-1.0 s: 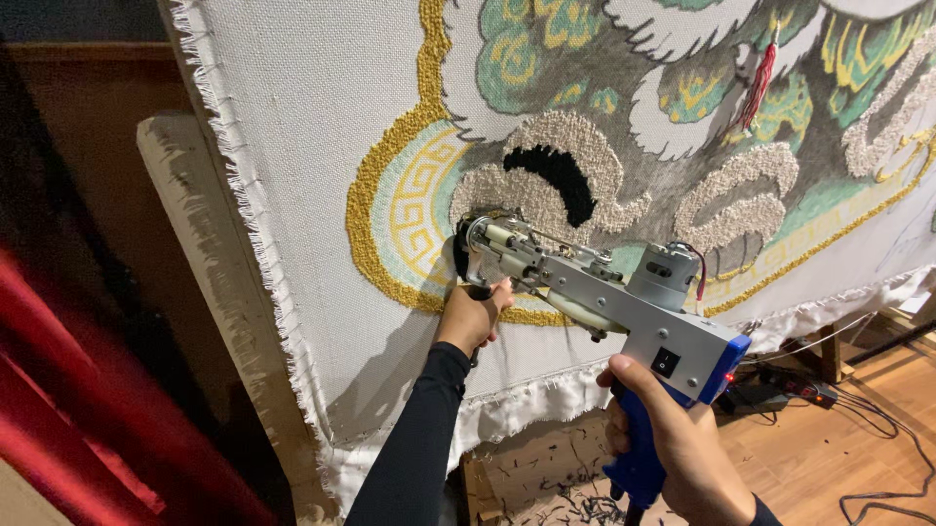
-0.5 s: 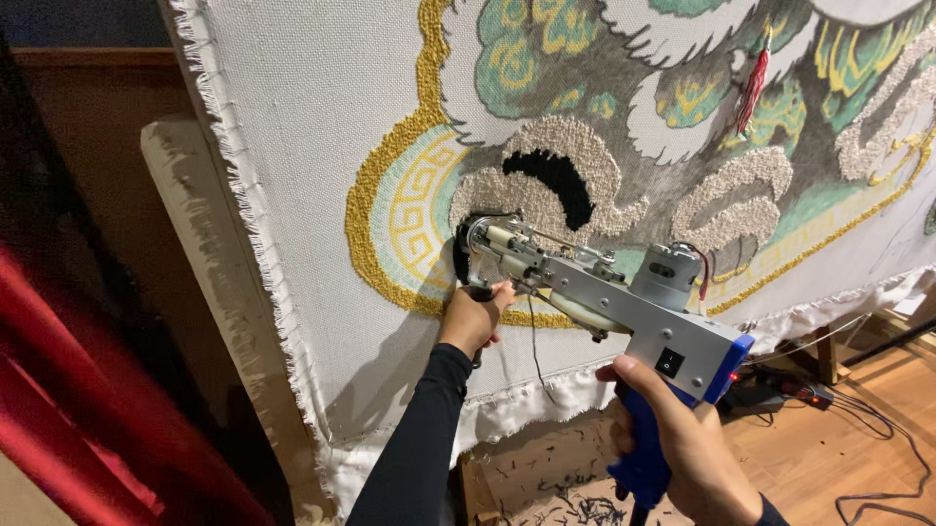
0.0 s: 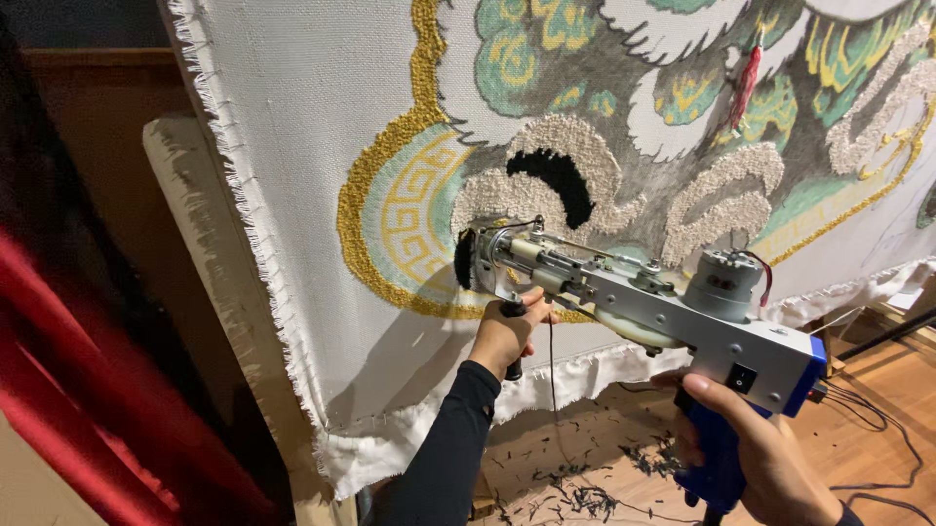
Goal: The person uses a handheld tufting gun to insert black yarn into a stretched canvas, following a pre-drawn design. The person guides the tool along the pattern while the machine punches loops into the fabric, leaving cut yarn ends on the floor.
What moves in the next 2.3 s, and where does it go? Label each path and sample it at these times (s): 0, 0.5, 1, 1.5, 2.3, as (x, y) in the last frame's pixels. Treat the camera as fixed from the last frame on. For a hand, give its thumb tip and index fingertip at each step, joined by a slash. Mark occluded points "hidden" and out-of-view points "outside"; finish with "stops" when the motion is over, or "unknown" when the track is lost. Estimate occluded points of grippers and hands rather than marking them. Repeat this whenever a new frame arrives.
grey and blue tufting gun: (676, 321) (713, 327) (677, 342) (657, 354) (655, 357)
left hand: (544, 303)/(543, 295) (568, 308)/(570, 316) (557, 336)/(561, 349) (550, 360)/(551, 372) (549, 365)/(551, 376)
right hand: (693, 381)/(675, 392) (751, 393)/(712, 404) (717, 403)/(713, 433) (689, 407)/(694, 439) (688, 411)/(668, 430)

